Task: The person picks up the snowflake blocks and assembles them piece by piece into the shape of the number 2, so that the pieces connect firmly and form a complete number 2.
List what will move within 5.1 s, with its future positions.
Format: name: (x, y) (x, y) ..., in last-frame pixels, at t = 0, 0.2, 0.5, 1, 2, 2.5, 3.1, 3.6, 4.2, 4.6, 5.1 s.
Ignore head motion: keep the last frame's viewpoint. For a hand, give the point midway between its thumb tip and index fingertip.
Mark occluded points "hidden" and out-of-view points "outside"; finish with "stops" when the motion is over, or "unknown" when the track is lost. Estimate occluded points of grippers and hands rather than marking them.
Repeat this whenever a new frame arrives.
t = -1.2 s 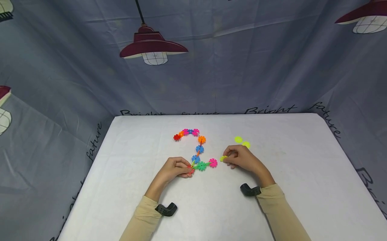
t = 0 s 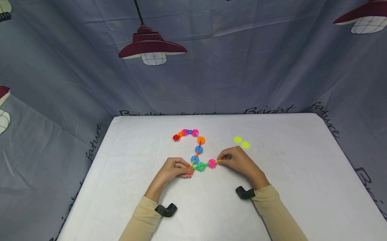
yellow snowflake block: (246, 145) (246, 145) (246, 145) (246, 145) (236, 150) (226, 160) (225, 164) (224, 160) (222, 159) (224, 163) (224, 163)
right hand: (221, 163) (221, 164) (221, 164) (221, 165) (240, 152) (229, 159) (228, 162) (227, 159) (225, 159) (236, 148) (241, 149)

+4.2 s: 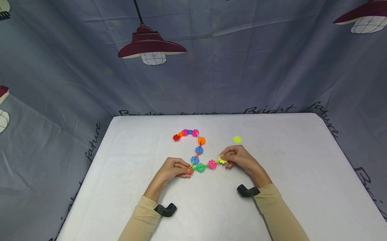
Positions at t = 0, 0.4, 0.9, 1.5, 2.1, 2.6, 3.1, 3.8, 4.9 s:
multicolored snowflake block assembly: (199, 150) (200, 149) (200, 149) (200, 149) (200, 149) (199, 149) (199, 149) (199, 149) (208, 149)
yellow snowflake block: (238, 139) (238, 139) (236, 147) (232, 159) (231, 160) (231, 161) (231, 163) (231, 163) (238, 166)
left hand: (194, 170) (194, 168) (193, 168) (194, 168) (194, 169) (193, 168) (193, 168) (193, 168) (214, 163)
right hand: (225, 158) (236, 148) (240, 148) (236, 162) (235, 163) (234, 164) (235, 167) (234, 166) (240, 169)

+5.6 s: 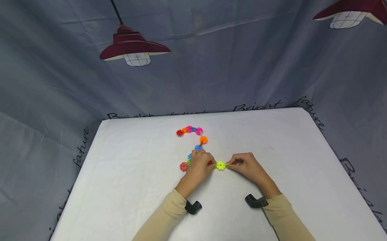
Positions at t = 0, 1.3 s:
left hand: (220, 166) (192, 167)

